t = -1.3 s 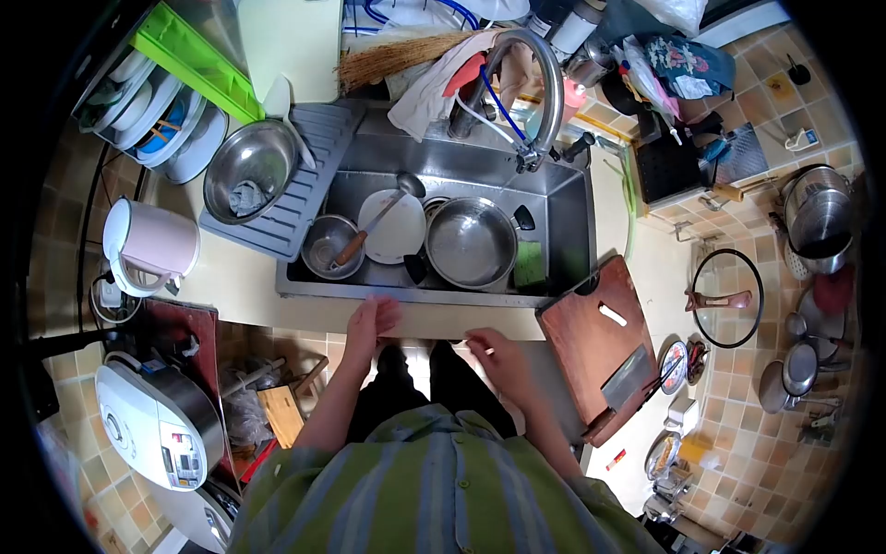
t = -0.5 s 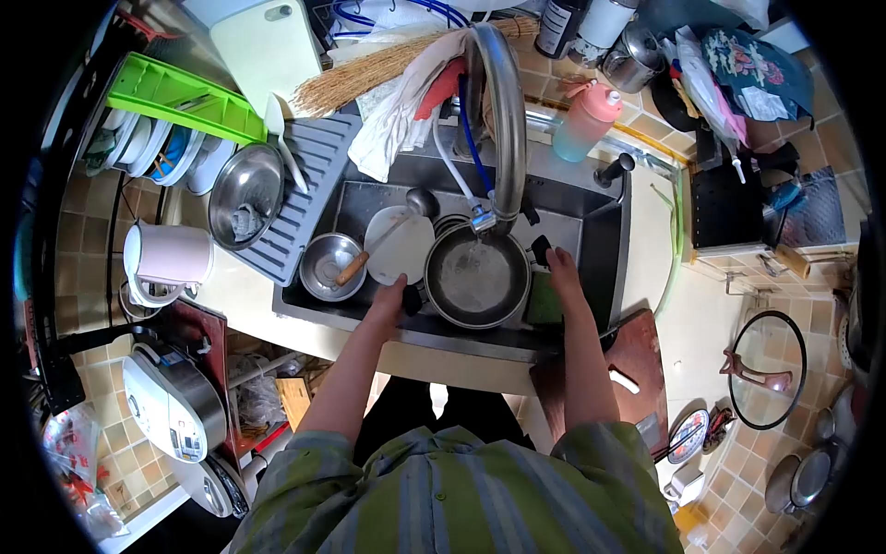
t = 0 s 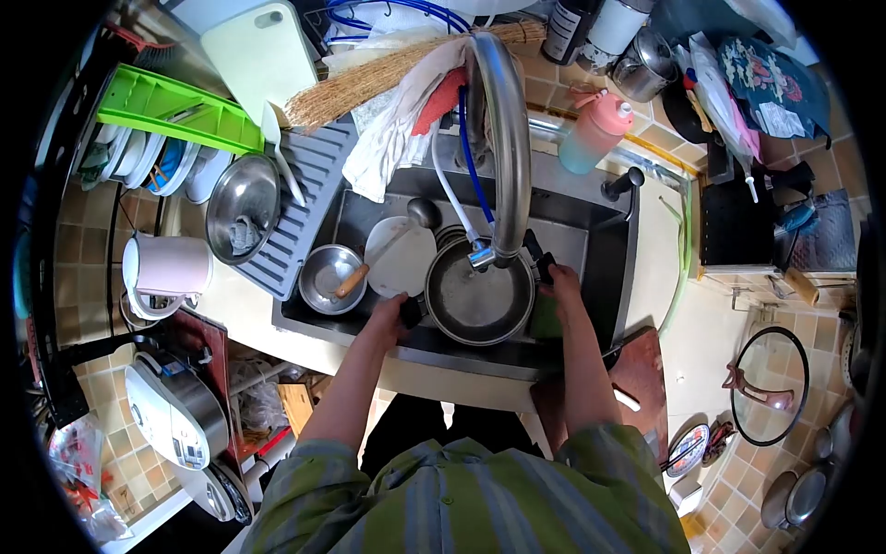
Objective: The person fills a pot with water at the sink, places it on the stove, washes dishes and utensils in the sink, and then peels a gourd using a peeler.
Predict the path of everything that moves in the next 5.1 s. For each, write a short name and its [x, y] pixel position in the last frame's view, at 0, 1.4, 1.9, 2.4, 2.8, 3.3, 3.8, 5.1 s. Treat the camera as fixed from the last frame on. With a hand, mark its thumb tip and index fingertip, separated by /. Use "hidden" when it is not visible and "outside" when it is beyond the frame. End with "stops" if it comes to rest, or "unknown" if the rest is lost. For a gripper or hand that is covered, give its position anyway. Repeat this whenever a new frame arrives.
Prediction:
steel pot with two black handles: [479, 289] [451, 491] outside outside outside outside outside outside
left hand: [404, 292]/[409, 297] [352, 416]/[365, 419] [411, 546]/[414, 543] outside outside outside outside outside
right hand: [549, 262]/[549, 264] [529, 536]/[525, 526] outside outside outside outside outside outside

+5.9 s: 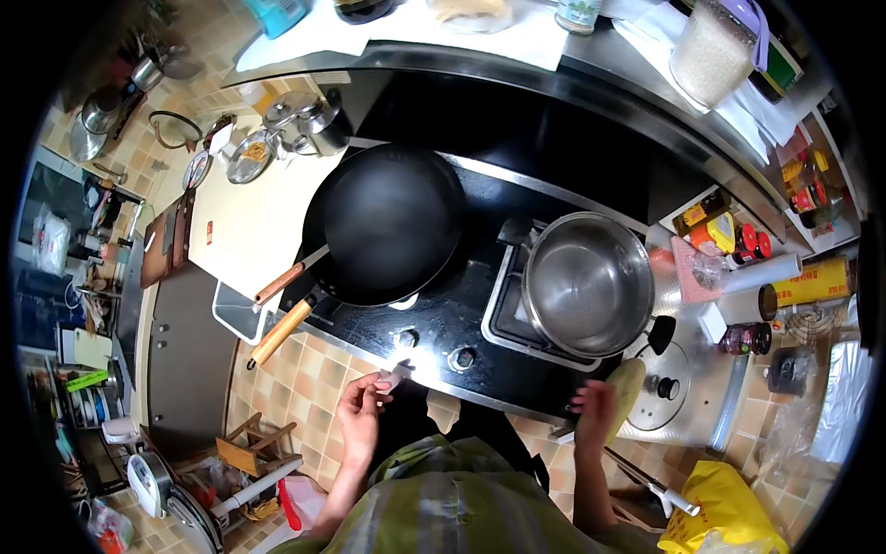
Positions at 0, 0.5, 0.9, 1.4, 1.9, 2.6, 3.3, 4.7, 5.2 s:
left hand: [370, 384]/[378, 377] [313, 408]/[322, 401] [262, 426]/[267, 419] [246, 433]/[246, 425] [235, 420]/[238, 413] [190, 465]/[195, 459] [143, 396]/[150, 391] [127, 330]/[132, 329] [112, 294]/[108, 287]
right hand: [591, 389]/[590, 385] [455, 358]/[475, 364] [452, 349]/[471, 364] [473, 360]/[481, 354] [348, 404]/[355, 390] [188, 434]/[190, 427] [150, 360]/[152, 356] [125, 309]/[127, 307] [124, 300]/[127, 299]

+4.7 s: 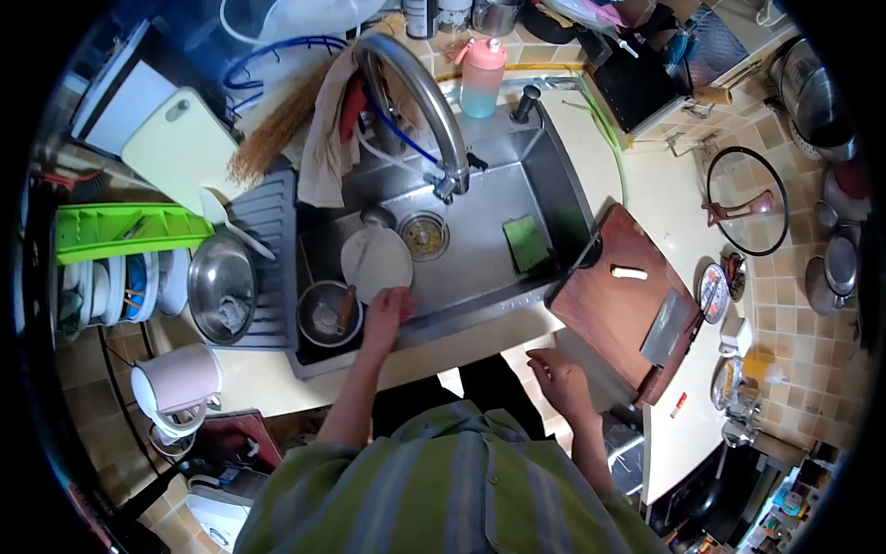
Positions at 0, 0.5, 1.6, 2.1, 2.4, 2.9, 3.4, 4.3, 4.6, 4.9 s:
small steel bowl: [328, 313] [328, 313] [328, 313] [328, 313] [328, 313] [328, 313] [326, 316] [391, 290] [420, 272] [438, 267]
ladle with wooden handle: [359, 267] [359, 267] [359, 267] [359, 267] [359, 267] [359, 267] [359, 267] [405, 254] [446, 239] [469, 232]
curved steel faucet: [422, 94] [416, 105] [421, 119] [415, 106] [414, 99] [439, 114] [408, 72] stops
left hand: [397, 289]/[407, 292] [441, 187]/[445, 157] [416, 248]/[420, 225] [367, 340]/[364, 323] [371, 353]/[365, 341] [374, 378]/[370, 368] [334, 356]/[323, 350] [377, 304]/[366, 304] [402, 289]/[394, 283] [428, 278]/[413, 268]
right hand: [534, 364]/[534, 357] [544, 341]/[542, 334] [490, 164]/[483, 149] [477, 163]/[463, 176] [475, 169]/[464, 168] [475, 177]/[474, 167] [478, 181]/[468, 152] [524, 327]/[518, 321] [532, 340]/[526, 334] [534, 350]/[528, 342]

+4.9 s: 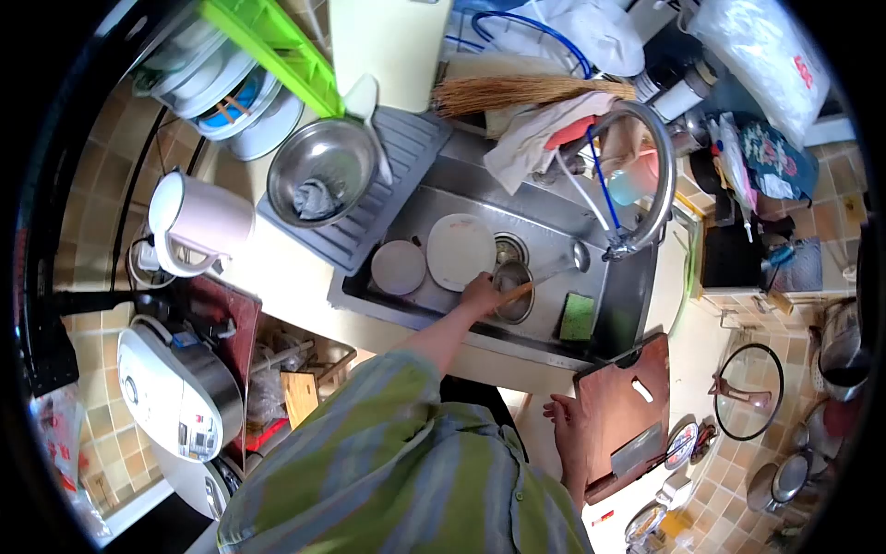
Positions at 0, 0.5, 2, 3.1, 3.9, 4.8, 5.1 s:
small steel bowl: [511, 292] [513, 292] [513, 292] [508, 291] [554, 275] [567, 262] [564, 282]
ladle with wooden handle: [540, 280] [577, 273] stops
left hand: [501, 295]/[491, 279] [474, 284]/[468, 272] [454, 355]/[456, 346] [466, 305]/[463, 299] [542, 245]/[547, 252] [552, 252]/[570, 255] [536, 268]/[529, 264]
right hand: [557, 406]/[554, 397] [598, 342]/[604, 327] [586, 155]/[587, 148] [520, 305]/[516, 310] [556, 307]/[565, 279] [604, 281]/[575, 272] [601, 278]/[585, 275]

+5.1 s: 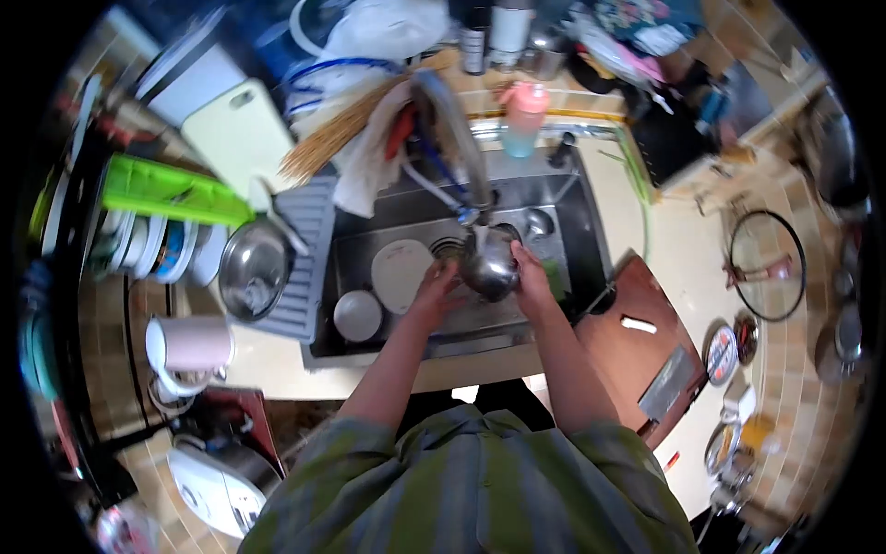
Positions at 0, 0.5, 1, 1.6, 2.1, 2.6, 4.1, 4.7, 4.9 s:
small steel bowl: [490, 262] [468, 255] [469, 269] [474, 259] [330, 317] [343, 332] [255, 264] stops
white dish with pink flower print: [403, 276] [403, 276] [403, 276] [403, 276] [399, 276] [421, 278] [444, 251] [528, 268] [539, 270]
small white bowl with red rim: [357, 316] [357, 316] [357, 316] [357, 316] hidden hidden [357, 310] [466, 256] [461, 249]
left hand: [451, 263]/[451, 262] [453, 268]/[454, 264] [449, 270]/[461, 274] [464, 276]/[470, 245] [322, 344]/[311, 340] [322, 351]/[311, 348] [387, 317]/[384, 316] [467, 255]/[473, 251] [463, 248]/[471, 246]
right hand: [517, 240]/[503, 245] [468, 298]/[466, 288] [491, 299]/[485, 292] [487, 299]/[487, 282] [439, 285]/[443, 288] [454, 293]/[455, 285] [489, 241]/[493, 231] [571, 285]/[585, 272] [577, 290]/[591, 278]

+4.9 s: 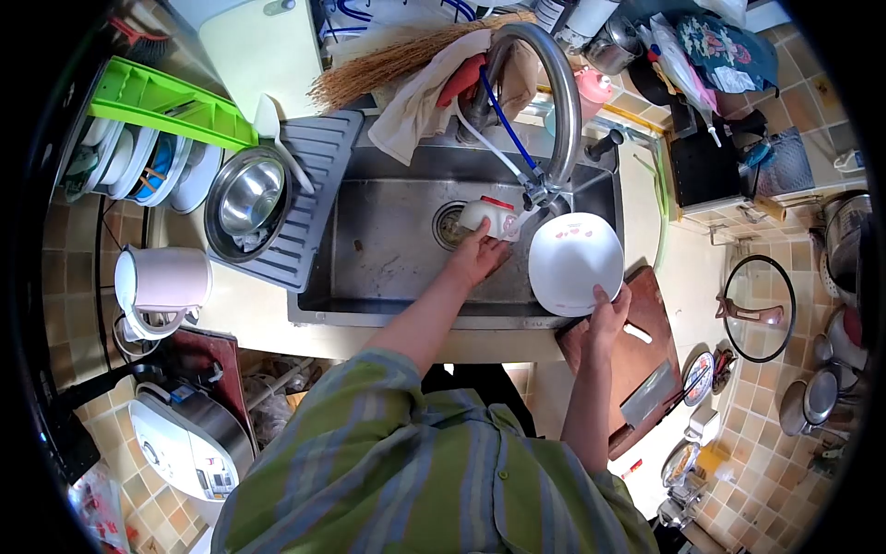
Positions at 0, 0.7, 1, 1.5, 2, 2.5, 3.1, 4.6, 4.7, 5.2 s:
white dish with pink flower print: [576, 263] [516, 266] [464, 230] [461, 242] [490, 232] [505, 226] [504, 244] [498, 241] [462, 243] [376, 261]
small white bowl with red rim: [489, 220] [453, 262] [422, 264] [354, 241] [452, 265] [409, 267] stops
left hand: [488, 219]/[493, 217] [456, 279]/[457, 279] [433, 282]/[434, 276] [373, 251]/[372, 252] [459, 289]/[457, 284] [445, 234]/[466, 244] [473, 203]/[503, 218] [457, 234]/[451, 225] [428, 240]/[421, 223] [346, 294]/[339, 280]
right hand: [597, 288]/[611, 279] [554, 278]/[563, 268] [504, 236]/[518, 218] [511, 244]/[520, 226] [539, 239]/[549, 227] [528, 251]/[533, 235] [520, 263]/[518, 234] [546, 281]/[540, 264] [548, 278]/[546, 266] [428, 269]/[436, 259]

